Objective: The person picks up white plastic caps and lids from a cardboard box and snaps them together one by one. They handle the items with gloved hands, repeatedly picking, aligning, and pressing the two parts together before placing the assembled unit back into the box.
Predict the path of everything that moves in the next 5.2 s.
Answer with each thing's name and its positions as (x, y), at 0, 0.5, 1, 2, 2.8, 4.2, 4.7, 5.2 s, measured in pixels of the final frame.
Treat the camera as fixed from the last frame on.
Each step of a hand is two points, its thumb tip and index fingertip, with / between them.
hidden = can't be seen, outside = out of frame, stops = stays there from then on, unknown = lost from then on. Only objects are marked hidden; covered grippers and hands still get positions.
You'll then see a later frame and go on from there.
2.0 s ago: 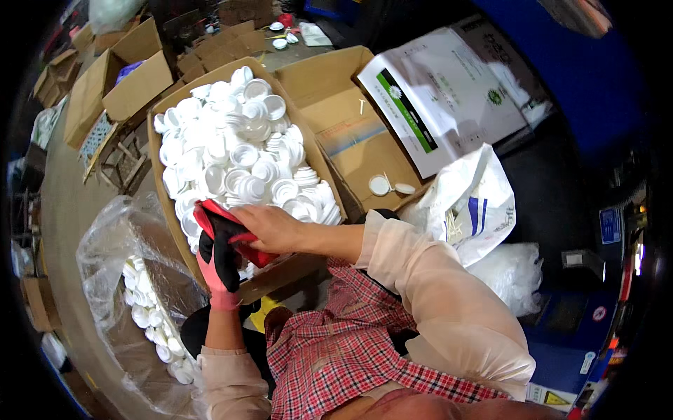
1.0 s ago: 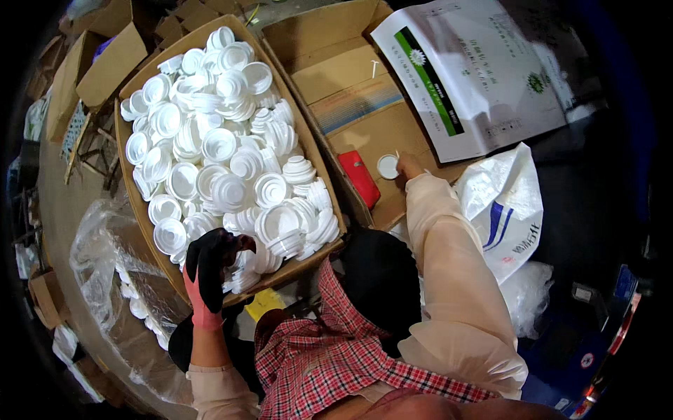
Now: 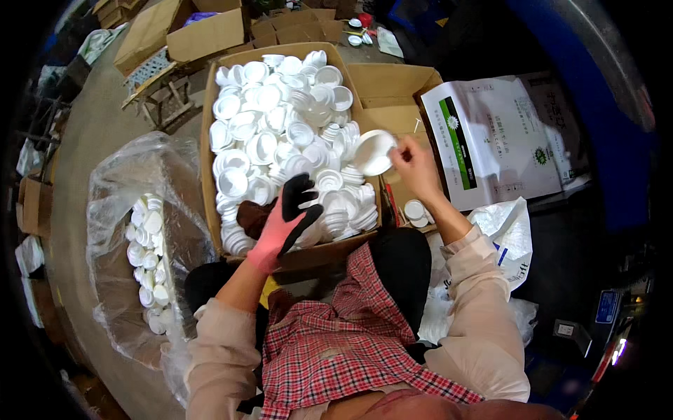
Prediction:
white plastic lid with sprue: (374, 152) (417, 214) (415, 221) (400, 175) (305, 163) (304, 182) (296, 200) (296, 200)
pair of white lids on a sprue: (416, 212) (416, 212) (420, 223) (403, 146) (300, 189) hidden hidden hidden
left hand: (314, 210)/(307, 180) (280, 205)/(271, 186) (277, 209)/(273, 196) (284, 210)/(281, 195) (277, 180)/(268, 163) (301, 186)/(297, 165) (287, 181)/(260, 150) (261, 163)/(240, 146)
right hand: (392, 152)/(401, 155) (416, 189)/(423, 182) (412, 227)/(428, 212) (407, 177)/(404, 162) (310, 165)/(307, 153) (277, 172)/(272, 163) (469, 206)/(473, 206) (328, 229)/(327, 209)

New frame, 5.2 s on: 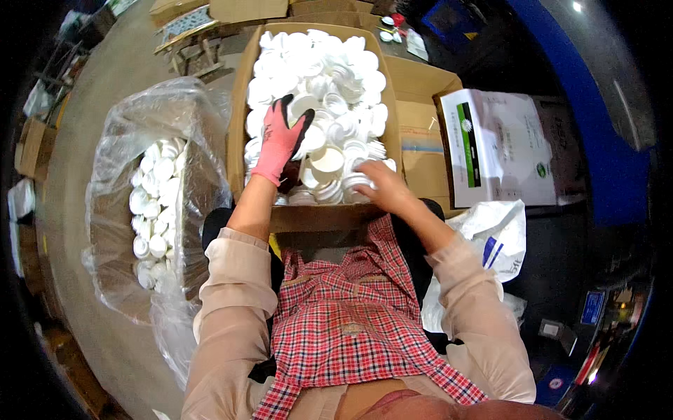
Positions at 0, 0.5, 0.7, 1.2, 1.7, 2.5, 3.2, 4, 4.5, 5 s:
brown cloth: (288, 176) (288, 176) (288, 176) (288, 176) (288, 176) (294, 165) (299, 154) (297, 161) (327, 139) (320, 156)
pair of white lids on a sprue: hidden (331, 139) (340, 137) (333, 139) (343, 153) hidden hidden hidden hidden hidden
white plastic lid: hidden hidden hidden hidden hidden (302, 170) (246, 114) (296, 126) (303, 143) hidden
left hand: (307, 117)/(287, 99) (309, 138)/(311, 126) (318, 139)/(318, 131) (308, 136)/(315, 123) (334, 147)/(335, 138) (297, 170)/(294, 159) (266, 124)/(255, 97) (267, 111)/(296, 106) (296, 137)/(301, 120) (285, 156)/(275, 148)
right hand: (356, 190)/(357, 172) (352, 150)/(343, 134) (359, 139)/(356, 128) (357, 123)/(343, 118) (342, 162)/(342, 139) (366, 182)/(365, 174) (306, 163)/(303, 147) (306, 168)/(293, 155) (339, 135)/(324, 119) (330, 156)/(315, 151)

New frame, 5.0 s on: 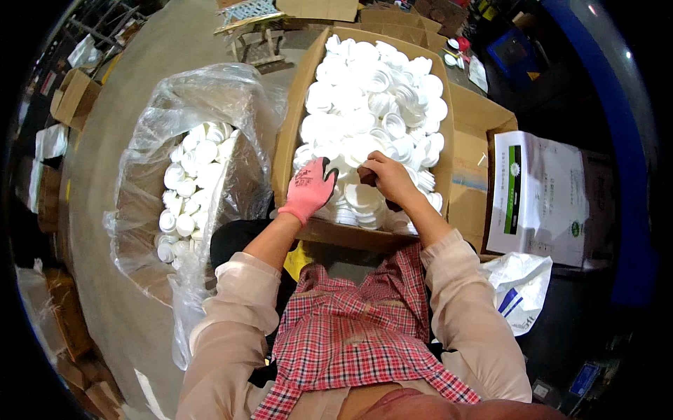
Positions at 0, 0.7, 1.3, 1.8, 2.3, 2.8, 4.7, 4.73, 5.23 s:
brown cloth: (370, 176) (369, 179) (373, 189) (361, 174) (349, 186) (383, 174) (400, 193) (403, 189) (399, 175)
white plastic lid: (330, 176) (345, 160) (321, 137) hidden hidden hidden hidden hidden hidden
white plastic lid: hidden hidden hidden (330, 148) (351, 151) (360, 174) (360, 150) (360, 152) (354, 165)
left hand: (336, 169)/(327, 158) (329, 137)/(353, 138) (318, 135)/(323, 117) (330, 138)/(317, 128) (346, 148)/(351, 131) (366, 164)/(379, 159) (360, 144)/(368, 127) (362, 147)/(369, 128) (347, 142)/(373, 147)
right hand: (380, 178)/(366, 169) (368, 188)/(357, 179) (376, 184)/(364, 173) (373, 174)/(360, 157) (362, 188)/(346, 175) (374, 182)/(363, 169) (389, 181)/(378, 164) (389, 179)/(381, 160) (379, 187)/(373, 182)

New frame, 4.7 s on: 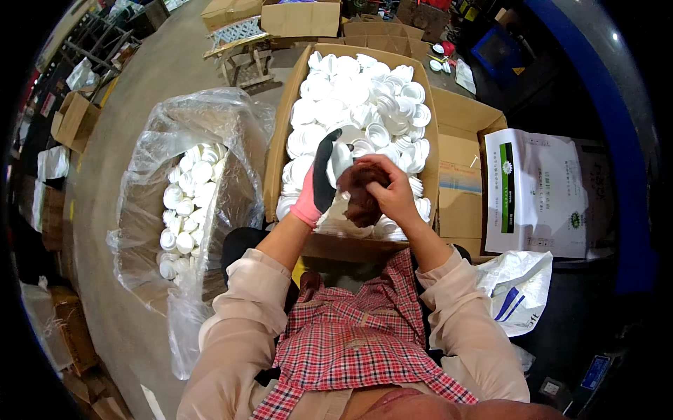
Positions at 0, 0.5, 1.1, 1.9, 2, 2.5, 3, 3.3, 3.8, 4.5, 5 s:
brown cloth: (362, 192) (348, 177) (375, 210) (379, 193) stops
white plastic lid: (340, 164) (335, 176) (311, 148) (323, 150) (320, 151) (334, 154) (331, 160) hidden hidden hidden hidden
stack of white plastic lids: hidden hidden hidden (396, 152) (393, 150) (373, 144) (366, 154) (343, 159) (343, 160) (366, 168) (350, 154)
left hand: (340, 159)/(348, 140) (327, 154)/(352, 157) (280, 130)/(320, 125) (315, 145)/(332, 130) (332, 150)/(334, 133) (352, 169)/(336, 134) (305, 143)/(337, 133) (342, 163)/(336, 134) (344, 171)/(337, 136) (365, 188)/(356, 162) (322, 145)/(348, 145)
right hand: (369, 187)/(360, 169) (359, 195)/(352, 191) (389, 196)/(390, 184) (394, 162)/(384, 148) (397, 161)/(386, 148) (383, 167)/(379, 127) (371, 176)/(372, 134) (352, 189)/(358, 142) (350, 190)/(352, 147) (381, 142)/(379, 155) (412, 131)/(376, 131)

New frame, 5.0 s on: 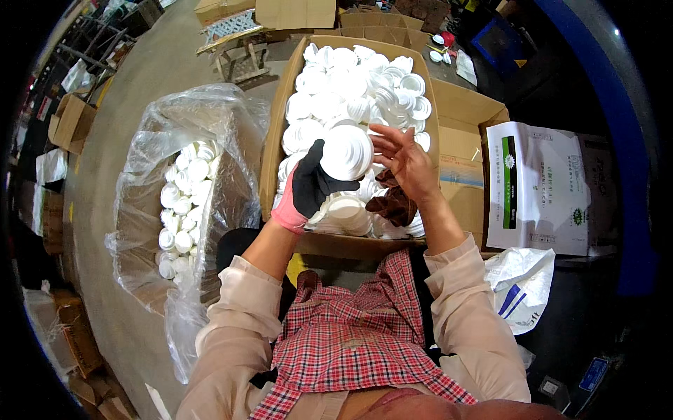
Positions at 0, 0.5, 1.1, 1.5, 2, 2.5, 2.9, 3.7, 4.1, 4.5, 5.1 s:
stack of white plastic lids: (346, 152) (328, 161) (325, 178) (179, 150) hidden hidden hidden hidden hidden hidden hidden
stack of white plastic lids: hidden hidden hidden (348, 208) (304, 180) (302, 165) (308, 168) (337, 171) (333, 172) (351, 174) (350, 161)
left hand: (316, 143)/(344, 142) (311, 152)/(332, 146) (320, 168)/(327, 160) (185, 174)/(216, 141) (269, 155)/(309, 147) (266, 142)/(313, 134) (275, 145)/(315, 133) (347, 187)/(337, 151) (342, 184)/(339, 150) (362, 191)/(356, 149) (332, 162)/(346, 154)
right hand: (411, 127)/(373, 127) (338, 192)/(345, 139) (330, 215)/(333, 153) (351, 213)/(349, 196) (343, 172)/(339, 162) (370, 158)/(365, 156) (352, 180)/(351, 144) (350, 194)/(341, 154) (349, 195)/(336, 157) (366, 151)/(362, 134) (402, 128)/(366, 134)

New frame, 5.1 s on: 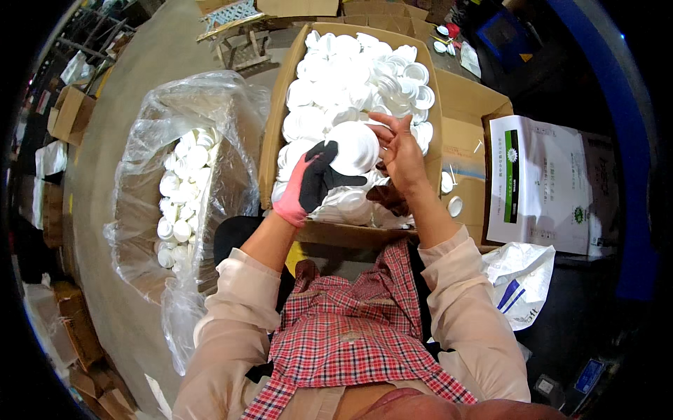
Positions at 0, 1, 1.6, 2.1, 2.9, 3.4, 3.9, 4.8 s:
stack of white plastic lids: (352, 148) (327, 151) (339, 178) (216, 125) hidden hidden hidden hidden
stack of white plastic lids: hidden hidden hidden (355, 175) (296, 146) (307, 138) (317, 140) (326, 149)
nested white plastic lids: hidden hidden hidden hidden (381, 144) (386, 130) (365, 129) (333, 149)
left hand: (334, 149)/(348, 141) (332, 172)/(314, 137) (343, 199)/(333, 158) (200, 171)/(223, 126) (250, 133)/(291, 124) (317, 153)/(316, 119) (327, 153)/(321, 123) (326, 161)/(312, 122)
right hand: (406, 116)/(368, 121) (341, 167)/(344, 132) (344, 155)/(349, 167) (341, 154)/(338, 153) (330, 152)/(327, 134) (395, 133)/(403, 137) (376, 151)/(381, 104) (331, 180)/(330, 134)

